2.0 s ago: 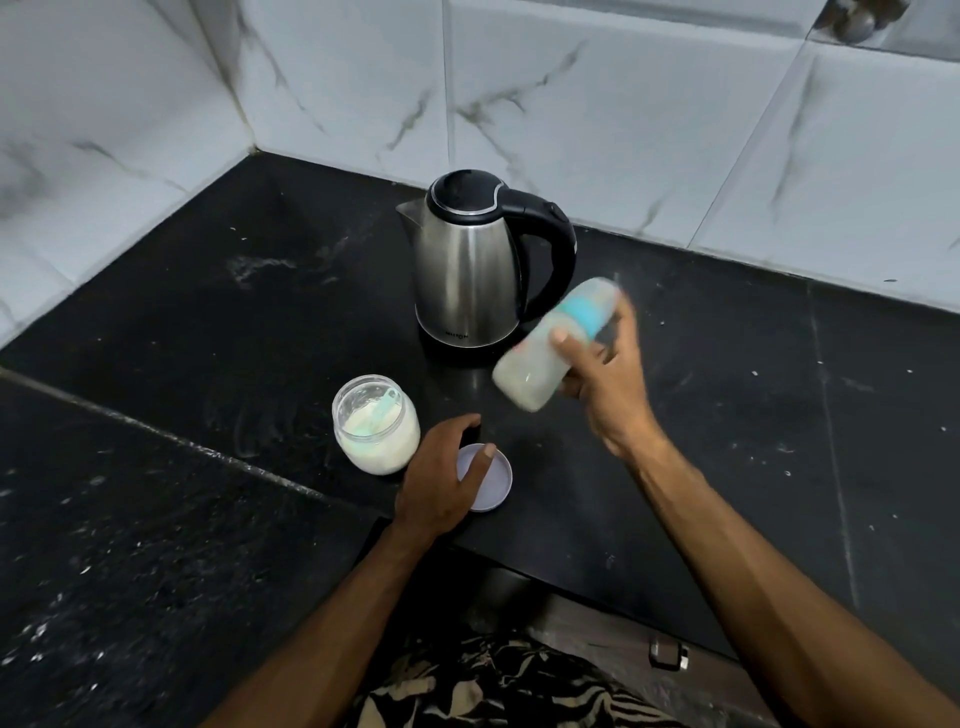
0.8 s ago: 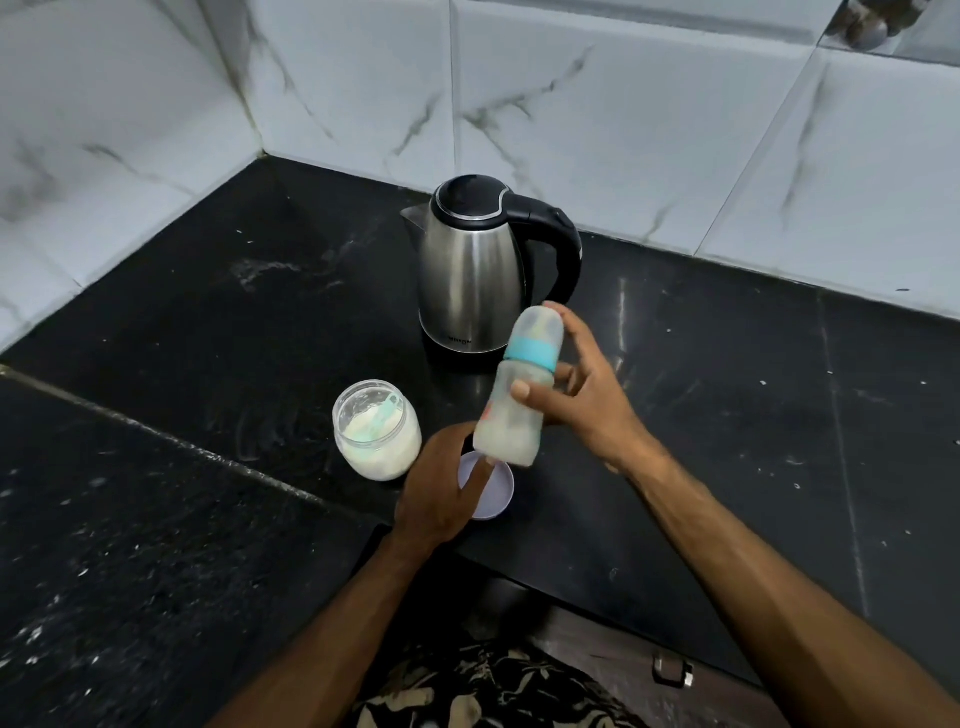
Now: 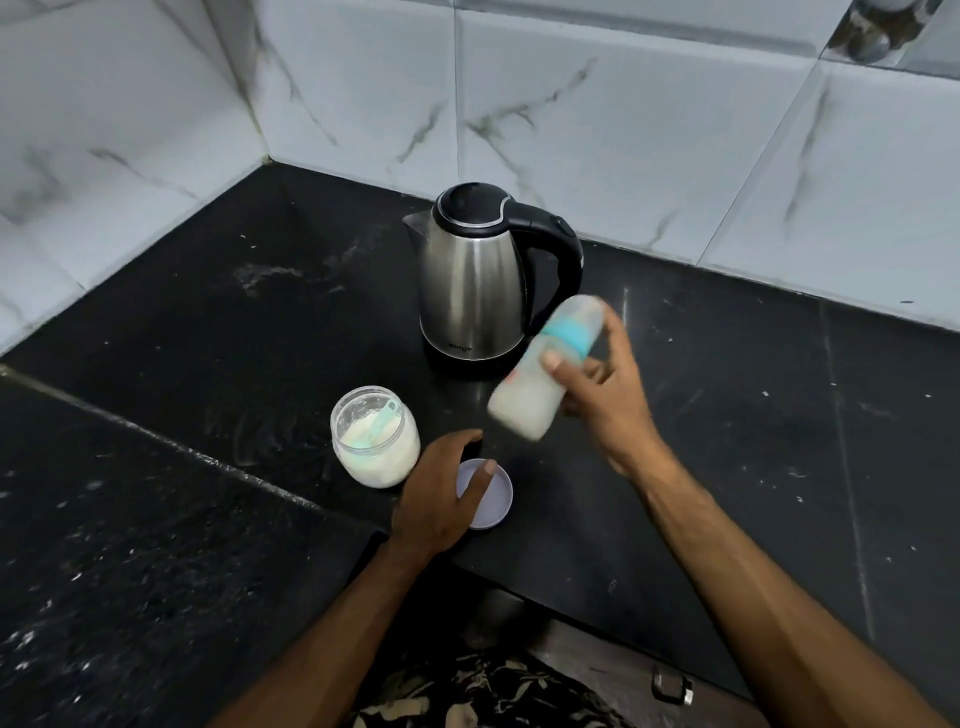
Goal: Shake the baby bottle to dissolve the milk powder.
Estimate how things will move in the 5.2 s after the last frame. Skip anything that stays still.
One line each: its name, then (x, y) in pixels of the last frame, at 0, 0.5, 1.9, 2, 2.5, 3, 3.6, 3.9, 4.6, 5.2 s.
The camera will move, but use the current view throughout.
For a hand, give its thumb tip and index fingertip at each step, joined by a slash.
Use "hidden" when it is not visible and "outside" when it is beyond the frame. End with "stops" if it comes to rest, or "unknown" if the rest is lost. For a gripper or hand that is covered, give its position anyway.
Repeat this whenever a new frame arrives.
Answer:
baby bottle with turquoise collar: (546, 368) (582, 334) (534, 377) (504, 419) (562, 350) (528, 391) (570, 332) (540, 359) (558, 349) (526, 392)
right hand: (543, 360)/(582, 303) (578, 325)/(623, 285) (526, 374)/(569, 310) (495, 424)/(522, 337) (562, 342)/(599, 294) (525, 384)/(558, 314) (567, 325)/(606, 285) (532, 351)/(575, 295) (552, 339)/(593, 296) (518, 388)/(555, 313)

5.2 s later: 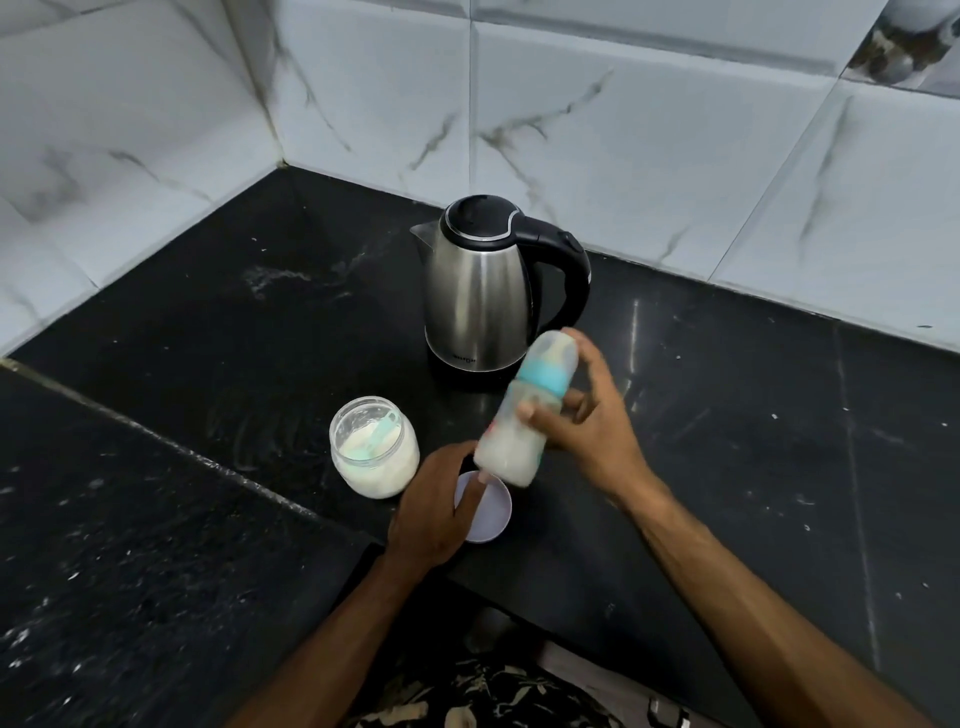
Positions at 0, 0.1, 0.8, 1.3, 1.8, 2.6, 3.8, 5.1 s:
baby bottle with turquoise collar: (526, 410) (576, 361) (572, 365) (508, 430) (573, 367) (563, 382) (520, 414) (535, 400)
right hand: (519, 407)/(559, 331) (566, 354)/(613, 312) (565, 361)/(609, 318) (499, 435)/(533, 349) (570, 355)/(615, 319) (563, 372)/(600, 335) (514, 414)/(546, 332) (534, 392)/(571, 338)

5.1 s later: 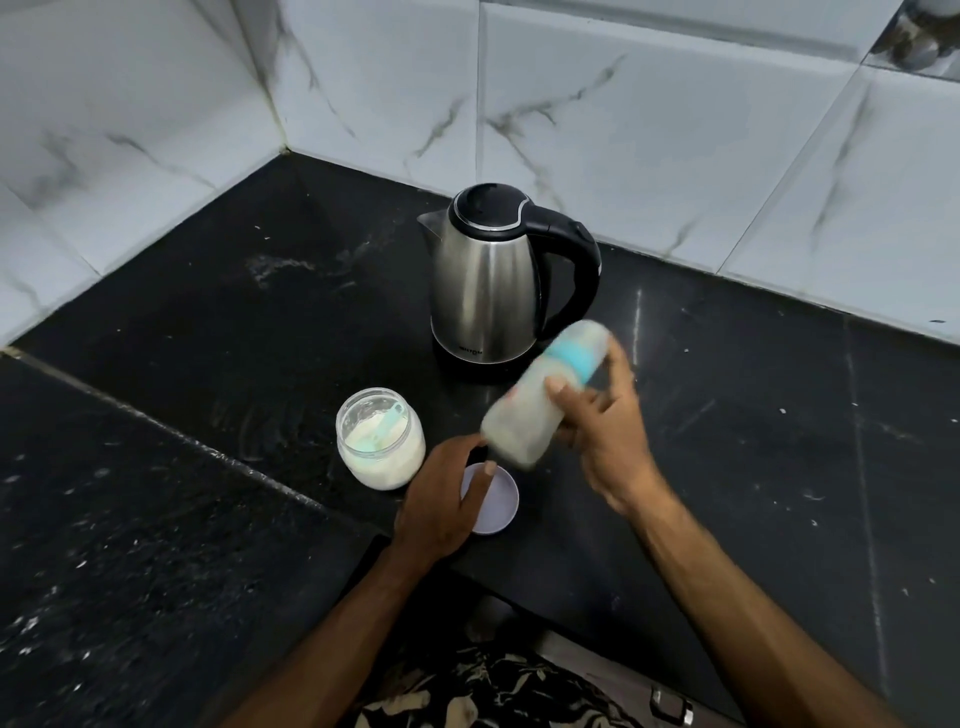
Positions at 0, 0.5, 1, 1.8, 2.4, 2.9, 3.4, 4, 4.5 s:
baby bottle with turquoise collar: (545, 393) (521, 419) (574, 368) (548, 388) (560, 373) (544, 392) (520, 437) (532, 411) (523, 434)
right hand: (544, 385)/(582, 330) (513, 420)/(550, 341) (572, 363)/(608, 322) (545, 376)/(586, 326) (563, 359)/(598, 318) (540, 382)/(581, 326) (513, 439)/(542, 353) (525, 403)/(565, 339) (518, 431)/(549, 357)

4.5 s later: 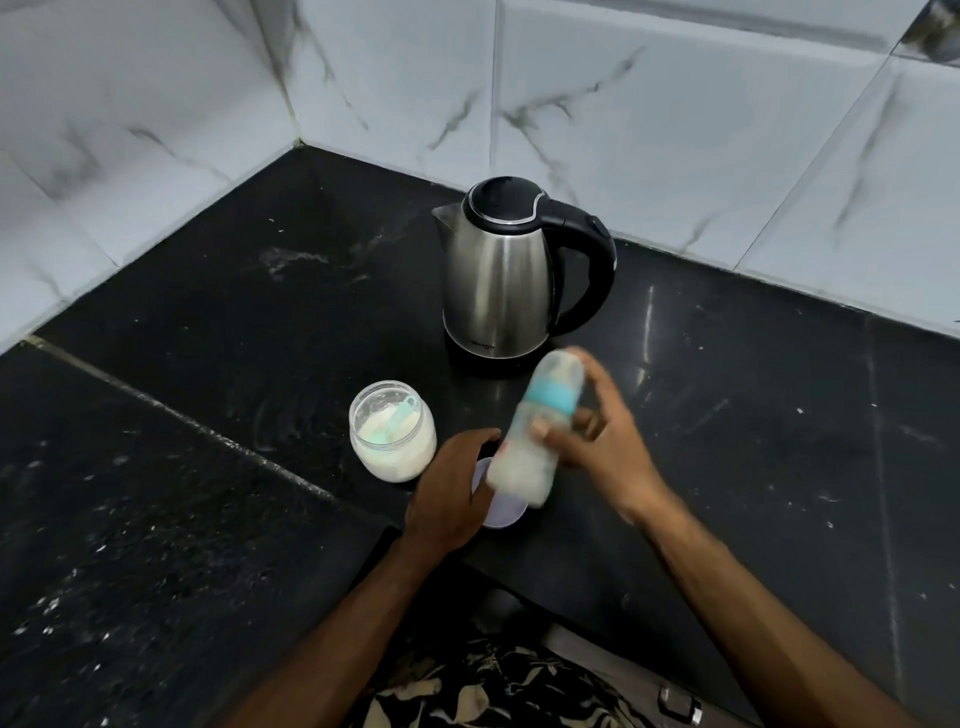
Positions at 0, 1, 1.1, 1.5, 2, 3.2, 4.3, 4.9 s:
baby bottle with turquoise collar: (535, 429) (525, 440) (540, 416) (577, 384) (545, 407) (516, 447) (599, 370) (534, 430)
right hand: (530, 426)/(563, 352) (519, 437)/(553, 356) (534, 411)/(574, 339) (581, 368)/(614, 326) (541, 401)/(582, 333) (512, 450)/(540, 365) (603, 357)/(640, 320) (533, 424)/(563, 352)

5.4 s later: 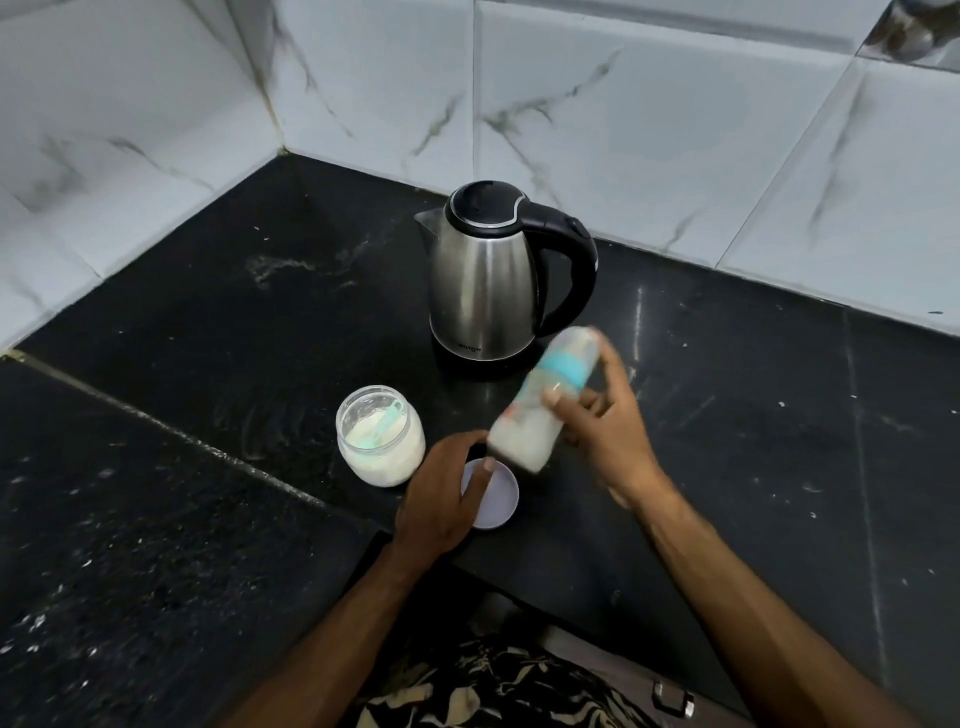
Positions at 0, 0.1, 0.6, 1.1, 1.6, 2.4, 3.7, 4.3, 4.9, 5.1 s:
baby bottle with turquoise collar: (543, 399) (567, 378) (514, 436) (550, 387) (544, 389) (527, 395) (527, 409) (524, 406) (564, 362) (517, 416)
left hand: (488, 457)/(482, 435) (489, 457)/(483, 434) (501, 476)/(495, 439) (488, 458)/(482, 435) stops
right hand: (546, 394)/(580, 331) (566, 375)/(605, 325) (510, 441)/(537, 354) (554, 380)/(589, 322) (543, 379)/(580, 326) (535, 381)/(556, 331) (518, 409)/(558, 329) (526, 398)/(558, 332) (568, 356)/(597, 316) (510, 416)/(542, 335)

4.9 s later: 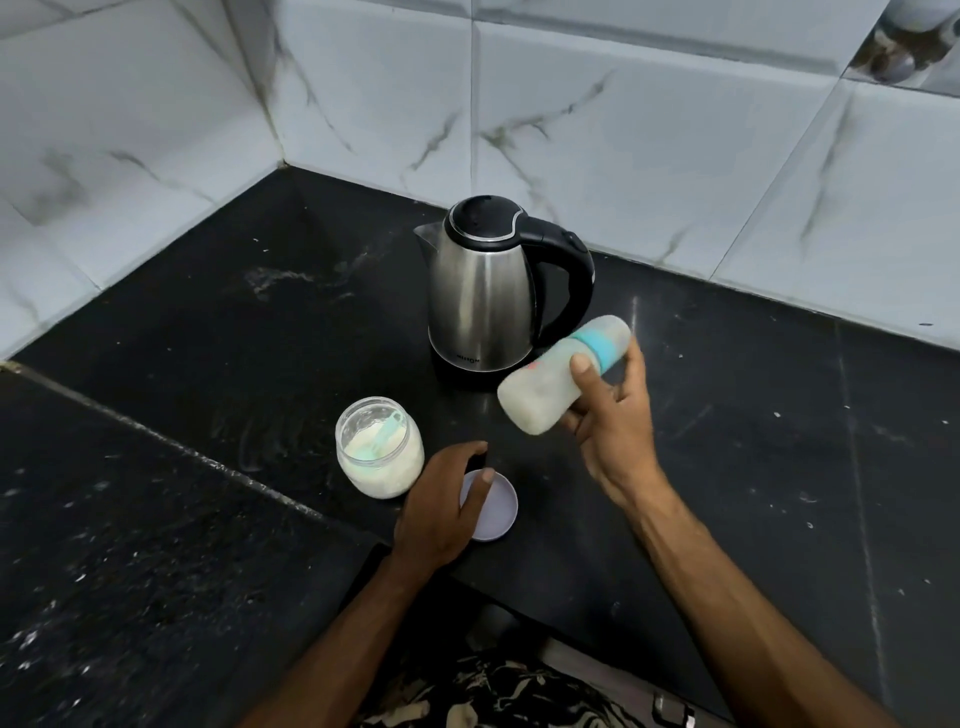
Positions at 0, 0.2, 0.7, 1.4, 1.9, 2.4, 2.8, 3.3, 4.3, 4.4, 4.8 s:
baby bottle with turquoise collar: (562, 374) (516, 427) (554, 381) (558, 373) (518, 434) (546, 401) (548, 393) (528, 414) (556, 393) (541, 407) (548, 372)
left hand: (487, 468)/(482, 447) (484, 473)/(480, 446) (487, 469)/(480, 448) (488, 468)/(482, 447) (493, 469)/(504, 443) (488, 469)/(482, 447) stops
right hand: (566, 368)/(595, 328) (510, 427)/(541, 347) (557, 371)/(583, 332) (558, 363)/(584, 323) (518, 430)/(544, 356) (548, 391)/(579, 337) (554, 382)/(580, 340) (528, 405)/(558, 351) (558, 384)/(585, 343) (543, 400)/(569, 353) (529, 392)/(590, 307)

